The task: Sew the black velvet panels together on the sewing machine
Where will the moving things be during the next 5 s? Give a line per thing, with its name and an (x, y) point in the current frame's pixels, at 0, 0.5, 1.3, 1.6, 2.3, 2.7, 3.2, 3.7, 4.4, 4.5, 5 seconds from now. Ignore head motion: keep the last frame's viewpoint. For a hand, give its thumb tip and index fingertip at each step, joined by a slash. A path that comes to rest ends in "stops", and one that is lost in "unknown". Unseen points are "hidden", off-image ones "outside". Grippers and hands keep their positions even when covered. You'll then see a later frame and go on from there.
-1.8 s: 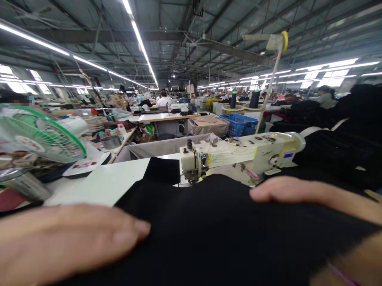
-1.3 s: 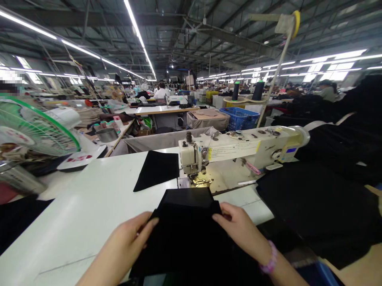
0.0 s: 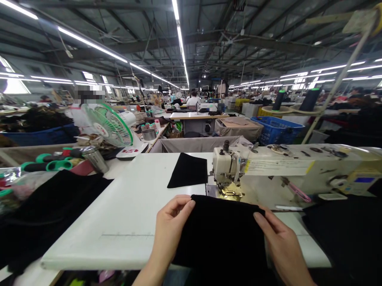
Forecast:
black velvet panel: (221, 238) (222, 235) (223, 224) (228, 227) (197, 223) (202, 235) (205, 226) (206, 208) (201, 177) (201, 176) (195, 169)
left hand: (194, 202)/(193, 204) (192, 201)/(189, 200) (190, 195)/(179, 194) (188, 200)/(178, 198) unknown
right hand: (251, 215)/(249, 207) (260, 217)/(257, 213) (262, 210)/(260, 210) (266, 207)/(263, 210) (241, 262)/(245, 251) (240, 265)/(230, 258) (243, 253)/(234, 253) (245, 255)/(231, 247) (228, 206)/(223, 205) (226, 201)/(222, 201) (271, 210)/(264, 203)

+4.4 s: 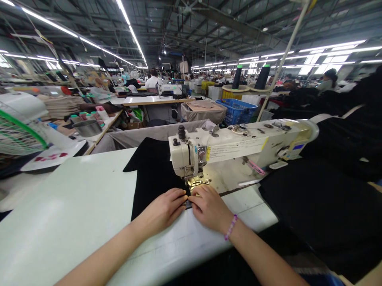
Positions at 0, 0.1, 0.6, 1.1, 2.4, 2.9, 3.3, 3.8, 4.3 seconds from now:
black velvet panel: (156, 181) (157, 178) (151, 170) (139, 178) (144, 182) stops
black velvet panel: hidden hidden (319, 211) (313, 193) hidden hidden outside (175, 248) (159, 267)
left hand: (185, 207)/(191, 201) (184, 201)/(189, 197) (177, 182)/(180, 176) (165, 192)/(172, 183) (202, 197)/(197, 193) unknown
right hand: (194, 203)/(188, 203) (192, 198)/(188, 199) (235, 197)/(228, 191) (281, 206)/(282, 208) (269, 194)/(262, 190) unknown

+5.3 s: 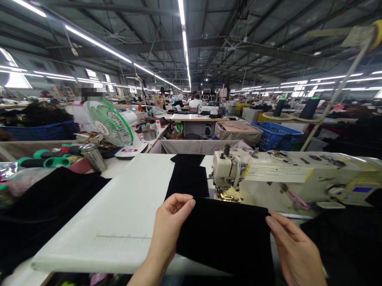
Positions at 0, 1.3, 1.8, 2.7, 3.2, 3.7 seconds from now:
black velvet panel: (224, 238) (184, 228) (198, 240) (199, 212) (198, 189) (197, 177)
left hand: (196, 201)/(192, 202) (201, 184)/(195, 181) (216, 196)/(217, 197) (225, 256)/(236, 256) (219, 220)/(228, 217) (217, 199)/(222, 196)
right hand: (268, 218)/(268, 213) (233, 284)/(234, 279) (241, 271)/(232, 270) (241, 257)/(228, 250) (229, 218)/(223, 215) (225, 203)/(221, 201)

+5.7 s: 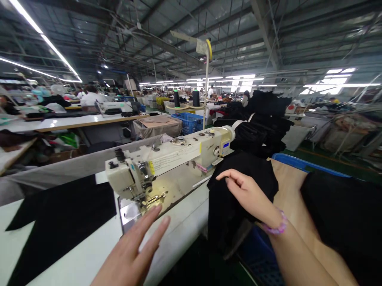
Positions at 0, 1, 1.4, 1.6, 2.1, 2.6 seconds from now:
black velvet panel: (239, 195) (133, 261) outside hidden outside (131, 264)
left hand: (153, 247)/(171, 227) (104, 241)/(121, 212) unknown
right hand: (226, 179)/(218, 179) (166, 208)/(166, 207) unknown

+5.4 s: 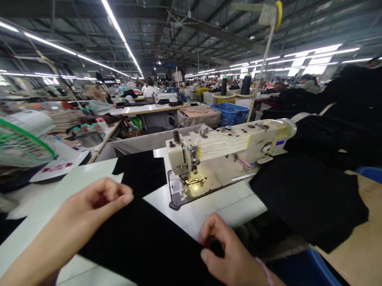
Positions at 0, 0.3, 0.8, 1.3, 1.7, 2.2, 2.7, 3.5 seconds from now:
black velvet panel: (143, 246) (153, 252) (163, 230) (166, 225) (160, 202) (157, 180) (154, 176) (136, 178)
black velvet panel: hidden hidden hidden hidden hidden (296, 194) (296, 194) (296, 185)
right hand: (206, 255)/(205, 244) (201, 264)/(192, 267) (207, 238)/(197, 243) (207, 239)/(196, 242) (201, 228)/(191, 229) (192, 200)/(189, 202) (195, 200)/(188, 194) (266, 196)/(268, 201)

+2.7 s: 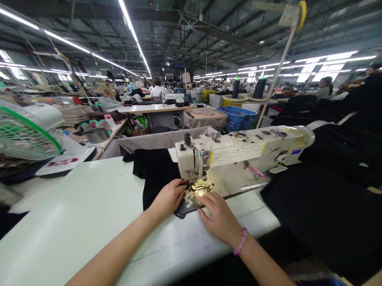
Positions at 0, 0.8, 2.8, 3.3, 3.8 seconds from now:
black velvet panel: (161, 179) (143, 179) (147, 188) stops
black velvet panel: (322, 214) (318, 200) (359, 259) (340, 240) hidden
left hand: (185, 188)/(189, 187) (172, 188)/(171, 177) (233, 217)/(235, 201) (245, 196)/(246, 195) (211, 194)/(214, 199)
right hand: (202, 207)/(195, 201) (281, 209)/(282, 214) (277, 205)/(280, 212) (291, 199)/(275, 204) unknown

